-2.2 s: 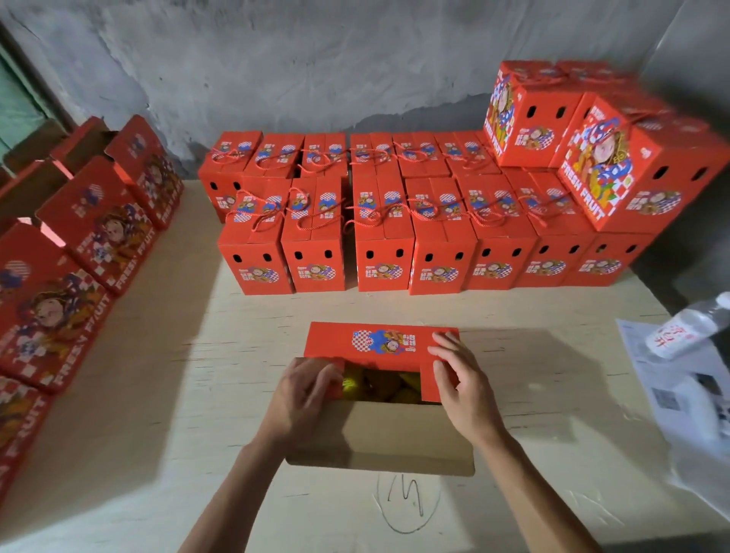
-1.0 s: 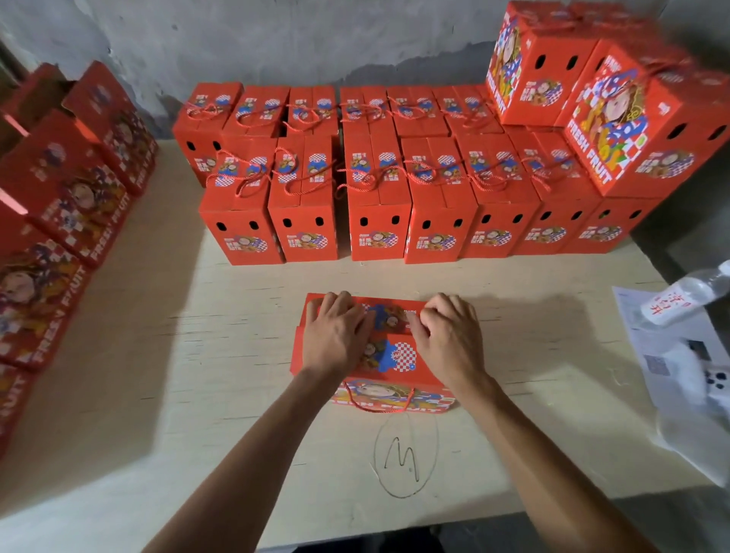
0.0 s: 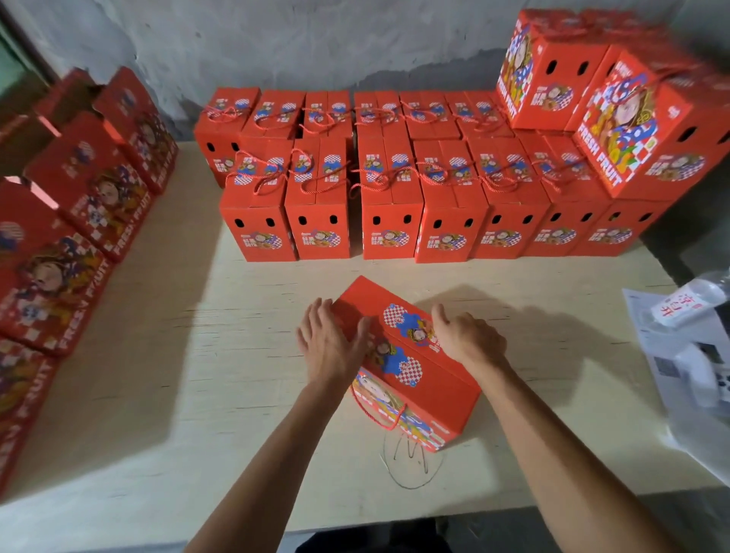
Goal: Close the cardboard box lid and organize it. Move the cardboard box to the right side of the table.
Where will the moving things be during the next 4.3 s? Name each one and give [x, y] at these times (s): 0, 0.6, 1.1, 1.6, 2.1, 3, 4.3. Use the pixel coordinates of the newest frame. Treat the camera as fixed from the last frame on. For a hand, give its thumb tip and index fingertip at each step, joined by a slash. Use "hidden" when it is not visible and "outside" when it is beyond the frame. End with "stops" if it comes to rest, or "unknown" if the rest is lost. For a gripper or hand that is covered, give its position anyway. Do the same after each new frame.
red fruit gift box: [399, 363] [387, 363] [391, 375] [384, 321] [475, 72] [643, 82] hidden
left hand: [368, 317]/[327, 299] [351, 300]/[329, 317] [356, 265]/[359, 292] [336, 230]/[355, 237] [454, 96]/[462, 93] [630, 84]/[620, 77] [11, 231]/[10, 218]
right hand: [439, 301]/[456, 327] [411, 330]/[426, 359] [326, 320]/[353, 349] [373, 181]/[373, 193] outside outside outside/[45, 207]

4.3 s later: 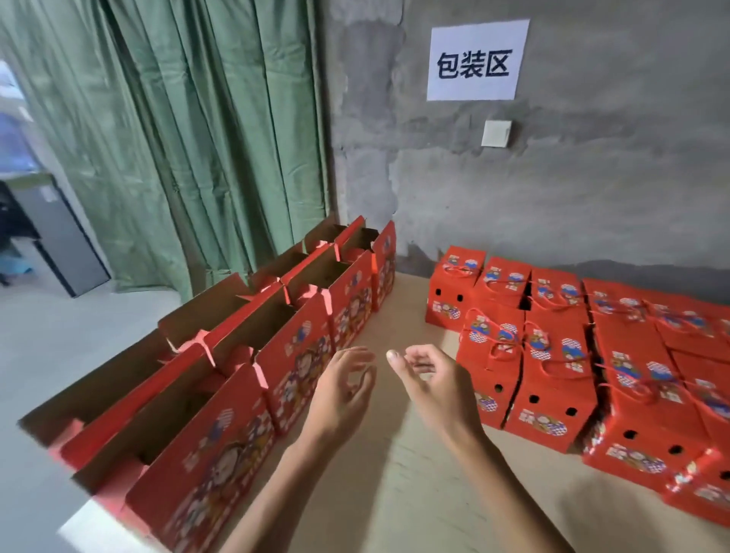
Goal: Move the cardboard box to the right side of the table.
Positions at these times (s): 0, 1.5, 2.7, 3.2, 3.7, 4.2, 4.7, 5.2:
red fruit gift box: [194, 456] [253, 496] outside outside outside outside outside outside
left hand: [372, 367]/[378, 358] [235, 428]/[224, 425] outside [653, 520]/[649, 484] [682, 513]/[641, 449] outside/[625, 482] [686, 526]/[661, 503] outside/[645, 546]
right hand: [391, 353]/[403, 358] [335, 442]/[337, 455] outside outside outside outside outside outside

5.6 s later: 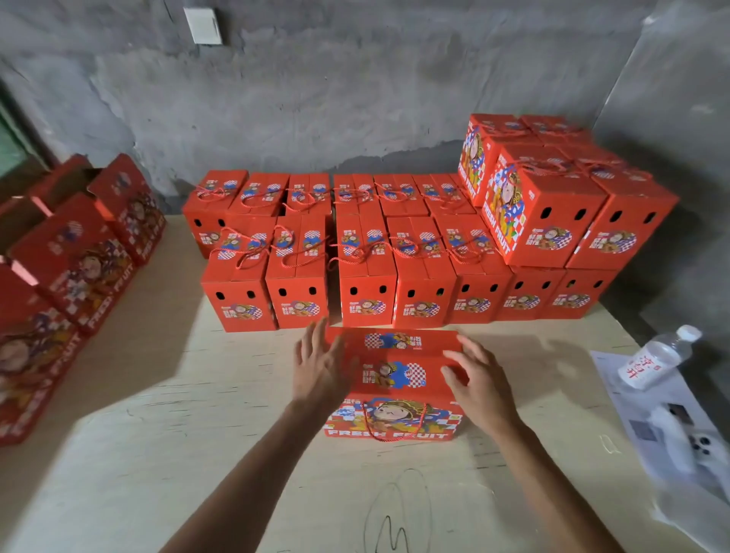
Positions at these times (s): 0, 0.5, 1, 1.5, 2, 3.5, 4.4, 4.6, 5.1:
red fruit gift box: [394, 382] [390, 387] [392, 386] [386, 402] [353, 415] [324, 417] [119, 326] [141, 291] [188, 259]
red fruit gift box: [74, 265] [74, 265] [74, 265] [74, 265] [74, 265] [74, 265] [74, 265] [74, 265] [54, 270]
left hand: [357, 353]/[344, 327] [366, 348]/[356, 364] [381, 340]/[363, 328] [364, 315]/[359, 320] [319, 376]/[302, 387] [263, 307]/[274, 335] [73, 267]/[67, 258] [92, 236]/[91, 219] [70, 214]/[46, 211]
right hand: [444, 368]/[448, 346] [432, 342]/[442, 365] [405, 334]/[416, 338] [416, 337]/[436, 363] [366, 354]/[361, 368] [276, 312]/[278, 333] [66, 238]/[50, 246] [81, 203]/[69, 210] [166, 184]/[154, 189]

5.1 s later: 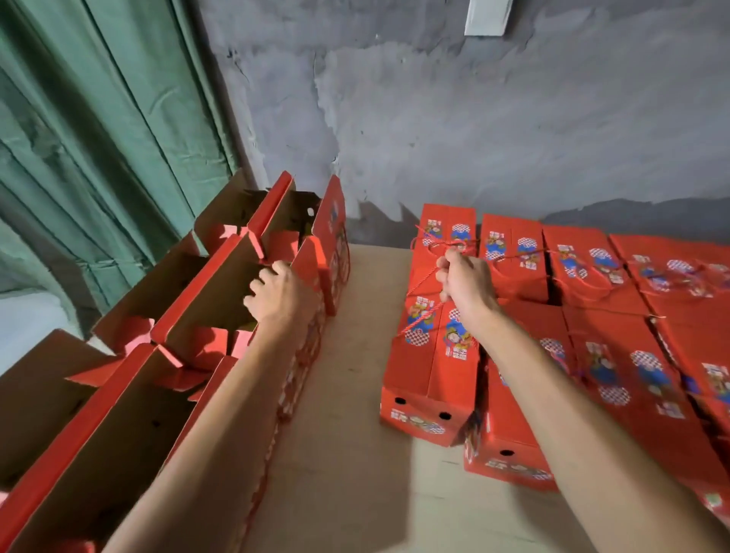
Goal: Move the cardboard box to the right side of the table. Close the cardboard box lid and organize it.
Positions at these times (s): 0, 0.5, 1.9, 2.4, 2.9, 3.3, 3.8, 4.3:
red fruit gift box: [433, 359] [428, 360] [436, 375] stops
red fruit gift box: [245, 314] [303, 335] outside outside outside outside outside outside
left hand: [308, 282]/[278, 270] [345, 304]/[345, 294] outside outside outside outside outside outside
right hand: [448, 259]/[438, 269] [437, 263]/[424, 275] outside outside outside outside outside outside

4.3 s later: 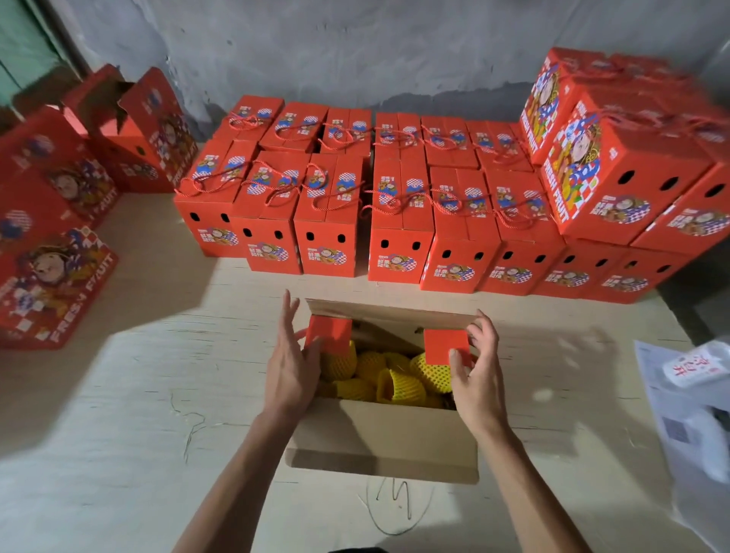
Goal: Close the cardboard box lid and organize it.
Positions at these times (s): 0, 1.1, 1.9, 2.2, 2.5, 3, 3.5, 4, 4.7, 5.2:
red fruit gift box: [388, 388] [384, 371] [385, 360] [384, 373] [386, 373] [384, 366] [382, 362] [385, 363] stops
left hand: [320, 333]/[287, 295] [352, 334]/[297, 295] [339, 317]/[349, 318] [336, 336]/[343, 320] [336, 348]/[342, 342] [325, 409]/[322, 361] [375, 330]/[371, 331] [380, 324]/[368, 335] [381, 320]/[374, 327] [331, 315]/[325, 332]
right hand: [452, 350]/[481, 315] [448, 340]/[491, 327] [451, 327]/[431, 344] [431, 349]/[425, 337] [438, 348]/[445, 331] [457, 411]/[460, 374] [412, 326]/[427, 336] [406, 318]/[416, 340] [411, 315]/[417, 331] [449, 315]/[455, 346]

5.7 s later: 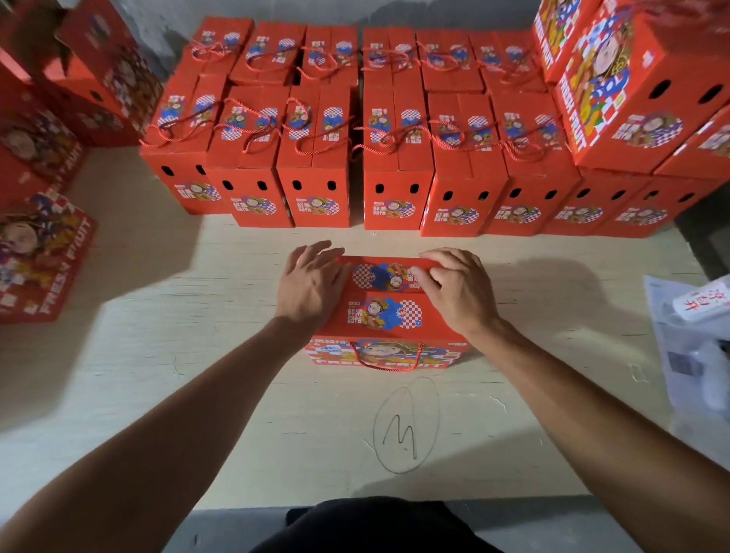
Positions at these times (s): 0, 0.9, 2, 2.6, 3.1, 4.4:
red fruit gift box: [386, 314] [387, 312] [388, 316] [383, 314] [391, 312] [412, 335]
left hand: [347, 265]/[339, 260] [339, 261]/[344, 265] [302, 283]/[304, 271] [334, 284]/[317, 279] [357, 253]/[342, 249] [360, 311]/[360, 330]
right hand: [419, 268]/[431, 278] [345, 268]/[355, 285] [317, 273]/[329, 287] [449, 268]/[462, 279] [438, 266]/[476, 276] [470, 277]/[462, 283]

